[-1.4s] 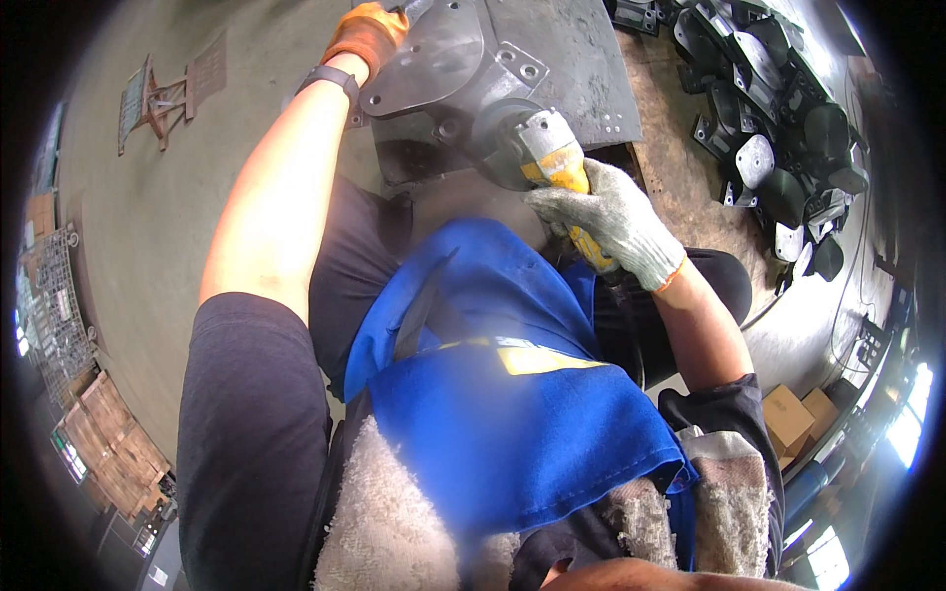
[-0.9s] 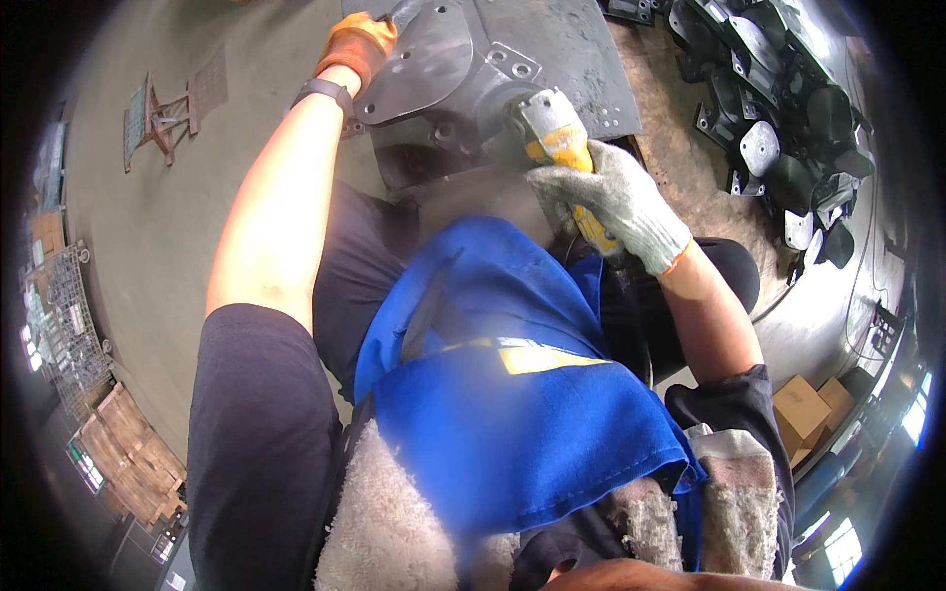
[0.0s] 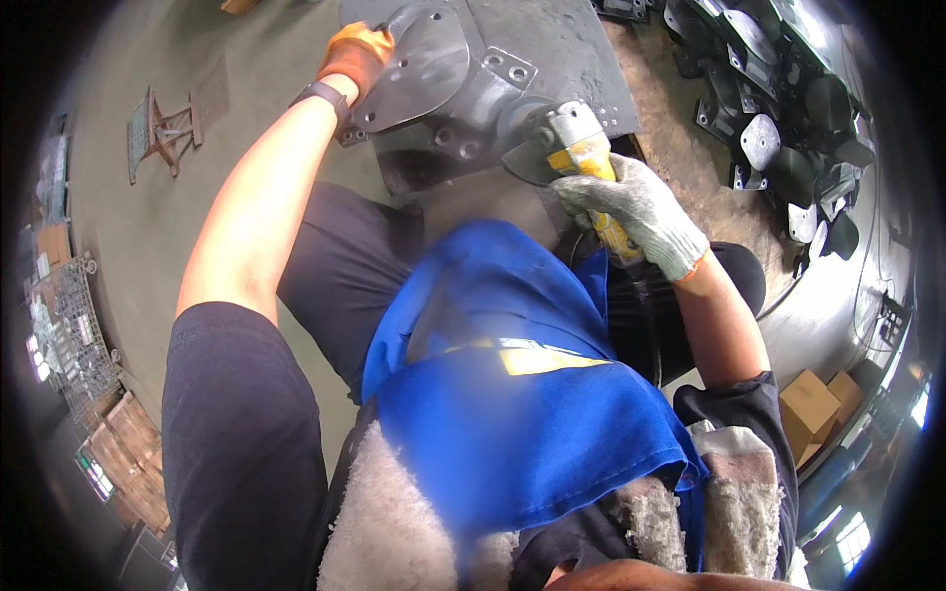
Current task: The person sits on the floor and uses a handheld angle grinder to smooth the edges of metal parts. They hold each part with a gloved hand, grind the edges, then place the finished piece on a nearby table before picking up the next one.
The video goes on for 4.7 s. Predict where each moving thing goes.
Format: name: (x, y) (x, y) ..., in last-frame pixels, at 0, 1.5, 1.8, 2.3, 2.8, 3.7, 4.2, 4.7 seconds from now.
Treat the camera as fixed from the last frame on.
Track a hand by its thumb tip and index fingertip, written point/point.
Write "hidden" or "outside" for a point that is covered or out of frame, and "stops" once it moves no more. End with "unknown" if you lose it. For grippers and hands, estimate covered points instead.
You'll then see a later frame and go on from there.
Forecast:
yellow angle grinder: (585, 160) (547, 81) (539, 75) (549, 74) (542, 77) (521, 52) (531, 83) (779, 113)
gray metal bracket with rounded plate: (429, 74) (248, 159) (281, 185) (312, 175) hidden hidden hidden hidden
left hand: (377, 49)/(372, 43) (214, 143)/(232, 143) (254, 180)/(270, 188) (299, 193)/(319, 194) (277, 14)/(307, 18) outside outside outside
right hand: (563, 183)/(564, 184) (513, 93)/(531, 118) (512, 96)/(526, 115) (516, 90)/(537, 99) (504, 96)/(520, 107) (506, 83)/(507, 88) (507, 110)/(511, 96) (772, 118)/(755, 112)

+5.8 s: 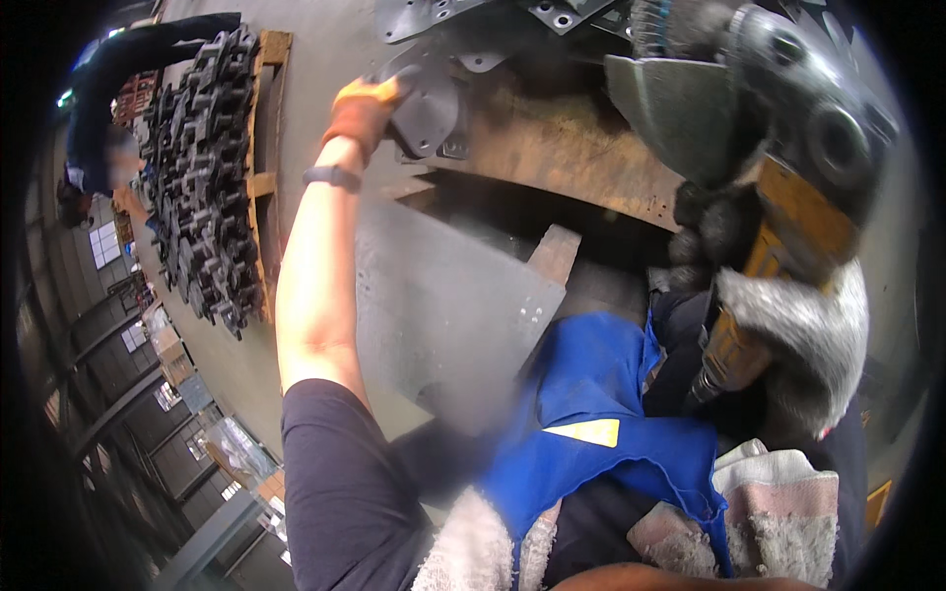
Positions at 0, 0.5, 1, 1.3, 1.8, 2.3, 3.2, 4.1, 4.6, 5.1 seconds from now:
yellow angle grinder: (798, 214) (696, 346) (452, 492) (472, 413) (450, 405) (441, 403) (451, 394) (496, 407) (458, 410) (481, 415)
gray metal bracket with rounded plate: (424, 109) (365, 337) (403, 312) (407, 312) (404, 333) (402, 342) (408, 329) (411, 323) (405, 320) (411, 309)
left hand: (405, 85)/(382, 91) (313, 332)/(331, 313) (353, 326)/(358, 327) (354, 324)/(359, 321) (353, 341)/(363, 334) (340, 340)/(359, 337) (344, 331)/(358, 330) (357, 329)/(364, 330) (369, 330)/(368, 334) (364, 314)/(373, 318)
right hand: (779, 294)/(741, 260) (703, 395)/(653, 349) (461, 502)/(467, 483) (480, 434)/(489, 417) (460, 437)/(474, 411) (446, 426)/(463, 409) (461, 422)/(477, 402) (499, 436)/(516, 414) (466, 439)/(484, 414) (488, 442)/(501, 422)

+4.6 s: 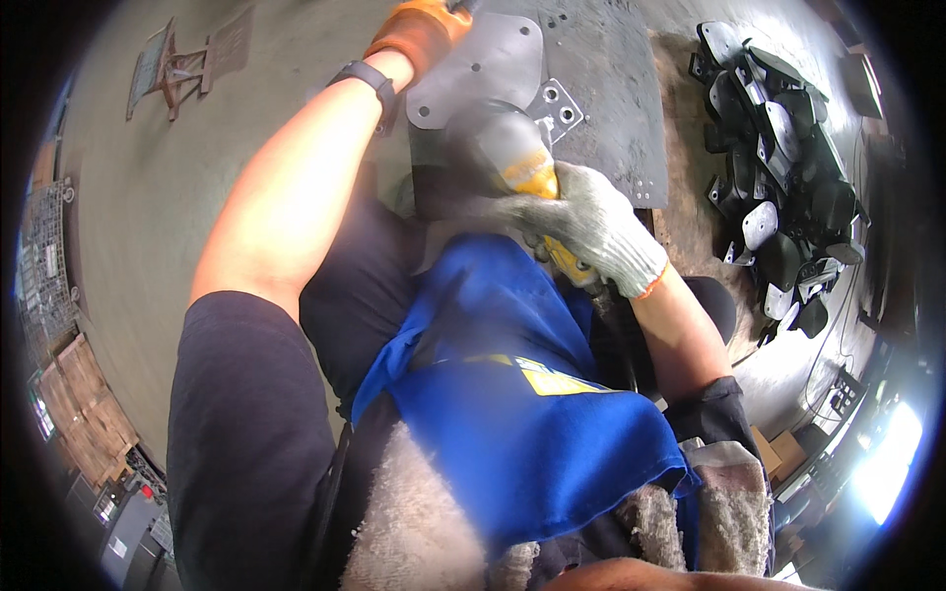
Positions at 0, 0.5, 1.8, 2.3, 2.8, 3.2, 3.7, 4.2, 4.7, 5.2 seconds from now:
yellow angle grinder: (531, 176) (580, 204) (582, 197) (598, 189) (617, 177) (621, 177) (610, 179) (605, 177) (594, 187) (598, 195)
right hand: (497, 209)/(526, 209) (546, 234)/(557, 231) (546, 226)/(561, 221) (565, 211)/(573, 209) (592, 188)/(588, 191) (599, 184)/(595, 189) (583, 197)/(576, 201) (576, 197)/(572, 202) (563, 211)/(567, 208) (568, 219)/(571, 211)

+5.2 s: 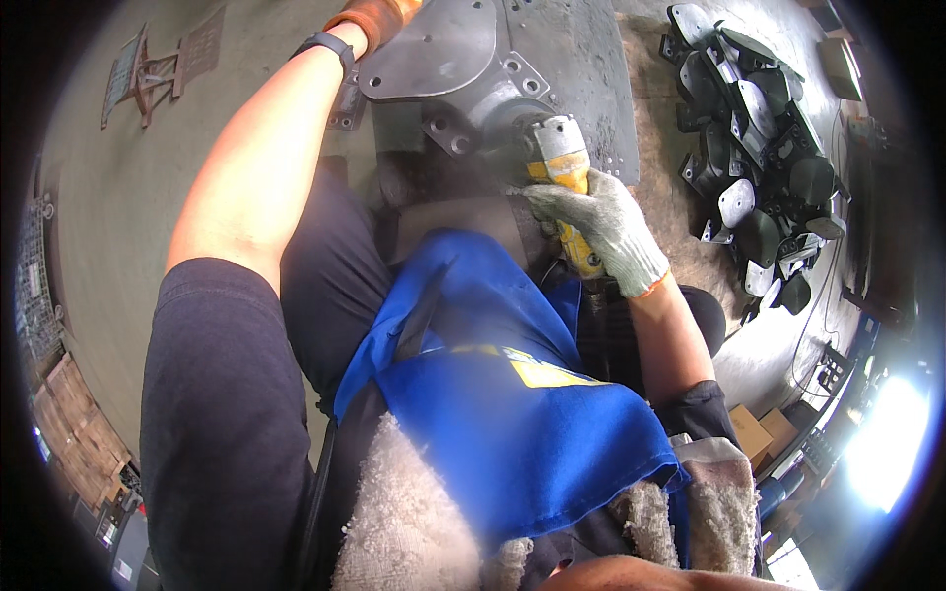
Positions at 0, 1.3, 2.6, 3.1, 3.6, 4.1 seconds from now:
yellow angle grinder: (565, 171) (536, 180) (571, 164) (609, 168) (702, 175) (655, 151)
gray metal bracket with rounded plate: hidden (440, 52) (437, 57) (439, 54) (441, 55) (372, 47)
right hand: (535, 197)/(538, 190) (506, 212)/(524, 206) (539, 185)/(539, 187) (589, 170)/(580, 177) (700, 162)/(676, 142) (648, 149)/(630, 147)

